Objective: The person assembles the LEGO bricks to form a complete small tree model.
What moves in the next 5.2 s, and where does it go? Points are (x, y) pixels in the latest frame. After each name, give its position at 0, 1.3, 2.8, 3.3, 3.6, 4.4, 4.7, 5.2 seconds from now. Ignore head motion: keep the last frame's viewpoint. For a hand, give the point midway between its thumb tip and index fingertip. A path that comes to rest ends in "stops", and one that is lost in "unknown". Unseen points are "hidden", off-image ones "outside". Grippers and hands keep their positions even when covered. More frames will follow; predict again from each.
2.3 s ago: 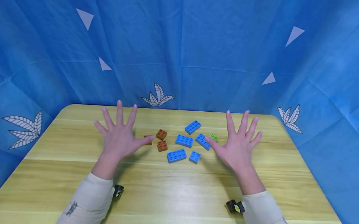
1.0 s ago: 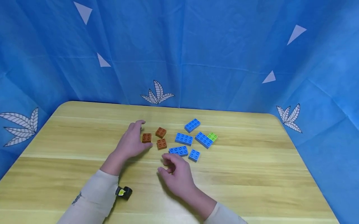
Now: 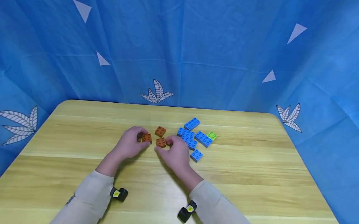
brown square brick: (147, 138) (165, 144) (166, 146) (166, 146) (166, 146) (166, 147) (167, 148) (168, 150)
brown square brick: (161, 143) (168, 151) (166, 152) (165, 152) (164, 152) (164, 152) (165, 152) hidden
brown square brick: (160, 131) (160, 131) (160, 131) (160, 131) (160, 130) (160, 134) (164, 139) (165, 143)
left hand: (151, 138) (167, 145) (164, 144) (160, 130) (162, 131) (163, 134) (167, 139) (169, 143)
right hand: (162, 145) (170, 149) stops

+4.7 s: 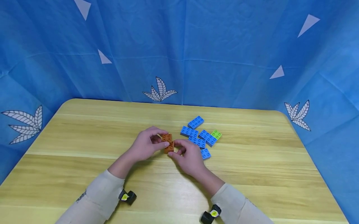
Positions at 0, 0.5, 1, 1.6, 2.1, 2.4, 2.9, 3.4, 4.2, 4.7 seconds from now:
brown square brick: (167, 138) (168, 143) (170, 143) stops
long blue brick: (189, 132) (189, 132) (189, 132) (189, 132) (189, 132) (189, 132) (190, 132) (189, 132) (169, 132) (163, 130)
left hand: (170, 138) (172, 143) (174, 143) (175, 143) (176, 129) (182, 126) (186, 127) (186, 128) (174, 132) (169, 129)

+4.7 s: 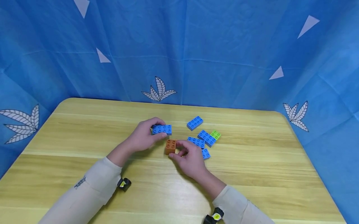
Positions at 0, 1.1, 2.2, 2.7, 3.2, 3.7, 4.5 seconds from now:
long blue brick: (162, 130) (163, 138) stops
long blue brick: (196, 142) (196, 142) (196, 142) (196, 142) (191, 143) (189, 143) (187, 140)
blue square brick: (205, 154) (205, 154) (208, 152) (218, 149) stops
left hand: (168, 130) (169, 138) stops
right hand: (172, 149) (174, 146) (182, 154) (198, 153) (198, 149) (193, 144) (192, 142)

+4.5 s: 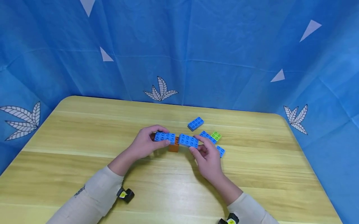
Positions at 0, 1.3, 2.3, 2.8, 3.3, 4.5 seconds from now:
long blue brick: (196, 124) (196, 124) (196, 124) (196, 124) (196, 124) (185, 119)
left hand: (171, 137) (173, 138) (169, 123) (185, 126) (194, 125) (182, 120)
right hand: (193, 142) (184, 139) (192, 141) stops

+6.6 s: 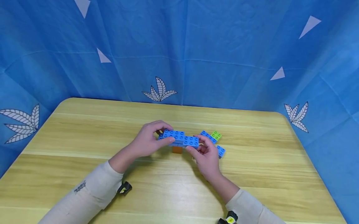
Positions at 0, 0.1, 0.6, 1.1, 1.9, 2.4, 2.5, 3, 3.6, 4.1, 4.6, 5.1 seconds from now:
long blue brick: (169, 142) (170, 142) (162, 138) stops
blue square brick: (220, 151) (220, 151) (220, 151) (220, 151) (226, 149) (229, 148) (229, 148) (225, 144) (207, 135) (192, 134) (190, 135) (189, 136)
right hand: (192, 141) (192, 141) (191, 140) (197, 147) (212, 142) (227, 146) (228, 147) (223, 145) (206, 137) (193, 136) (190, 136) (189, 137)

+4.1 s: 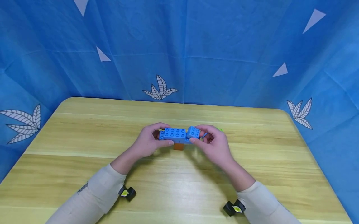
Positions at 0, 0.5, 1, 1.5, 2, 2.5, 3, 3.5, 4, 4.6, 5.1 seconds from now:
long blue brick: (163, 136) (163, 136) (163, 136) (163, 136) (163, 135) (163, 135) (163, 135) (163, 135) (163, 135) (164, 135) (169, 140)
long blue brick: (209, 136) (209, 136) (209, 136) (209, 136) (209, 136) (208, 137) (206, 130) (193, 126) (183, 129) stops
left hand: (174, 135) (174, 135) (174, 135) (174, 135) (175, 134) (175, 134) (175, 134) (174, 134) (175, 134) (176, 132) (176, 125)
right hand: (194, 134) (191, 134) (190, 135) (196, 135) (213, 140) (213, 139) (213, 134) (201, 129) (191, 129) stops

